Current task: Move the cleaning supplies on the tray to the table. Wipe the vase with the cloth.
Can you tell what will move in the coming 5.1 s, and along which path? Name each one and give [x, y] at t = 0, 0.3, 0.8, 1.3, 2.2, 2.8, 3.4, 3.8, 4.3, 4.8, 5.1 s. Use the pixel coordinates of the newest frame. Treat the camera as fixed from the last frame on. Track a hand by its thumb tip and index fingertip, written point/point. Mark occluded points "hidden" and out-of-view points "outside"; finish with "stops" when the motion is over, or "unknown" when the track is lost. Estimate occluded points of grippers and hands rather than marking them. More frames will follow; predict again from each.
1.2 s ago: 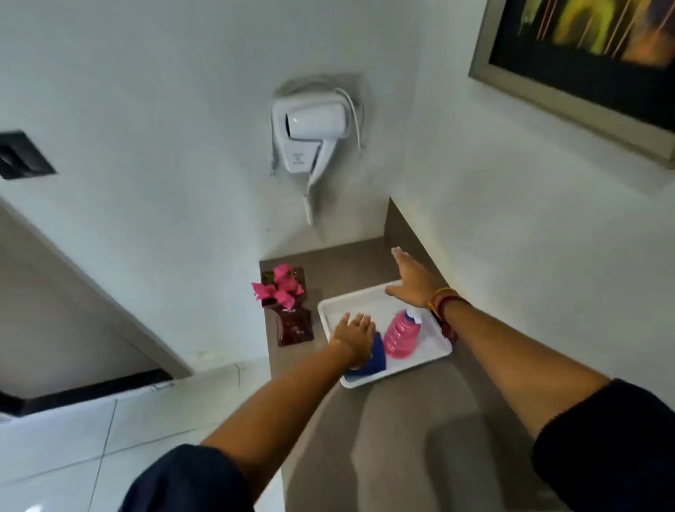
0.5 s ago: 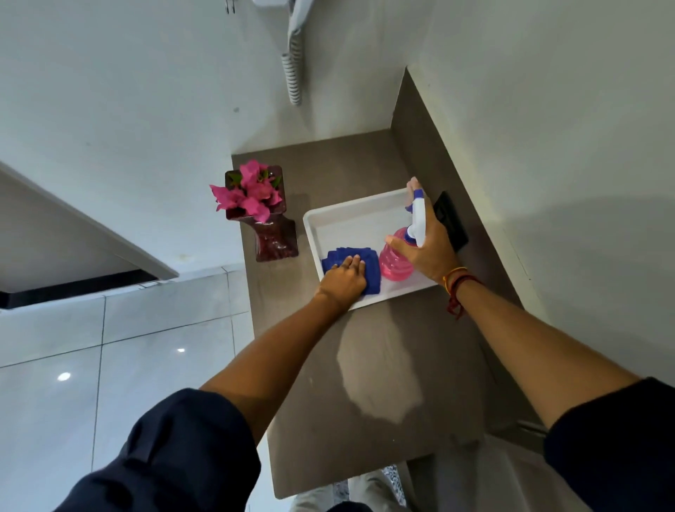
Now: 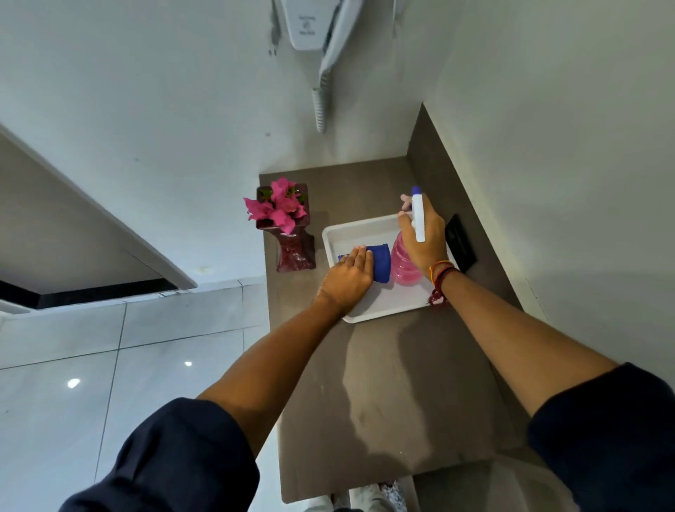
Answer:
blue cloth: [373, 263] [314, 262] [263, 296] [299, 274] [292, 290] [257, 252] [270, 263] [301, 267] [297, 275] [266, 239] [269, 267]
pink spray bottle: [408, 251] [357, 285] [304, 368] [365, 253] [407, 259] stops
left hand: [361, 275]/[364, 250] [304, 279]/[303, 255] [251, 319]/[251, 303] [284, 294]/[285, 267] [279, 282]/[283, 285] [273, 264]/[274, 259] [290, 271]/[278, 270] [309, 273]/[289, 259] [304, 271]/[286, 257] [268, 246]/[260, 230] [273, 277]/[265, 258]
right hand: [403, 212]/[405, 205] [344, 223]/[345, 229] [289, 302]/[289, 307] [365, 208]/[365, 200] [336, 261]/[361, 252] [297, 225]/[294, 177] stops

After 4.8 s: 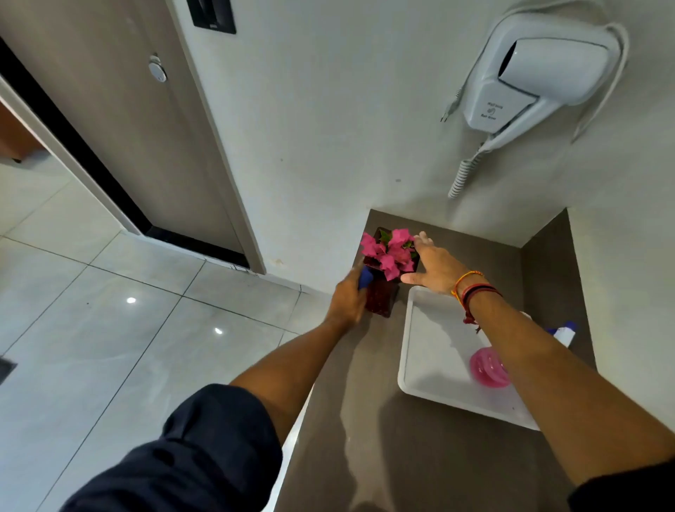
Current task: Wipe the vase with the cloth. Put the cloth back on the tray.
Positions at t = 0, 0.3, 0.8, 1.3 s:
blue cloth: [365, 279] [353, 303] [362, 313] [383, 300]
left hand: [363, 284]/[362, 266] [352, 313]/[352, 291] [360, 330]/[361, 298] [387, 317]/[400, 308]

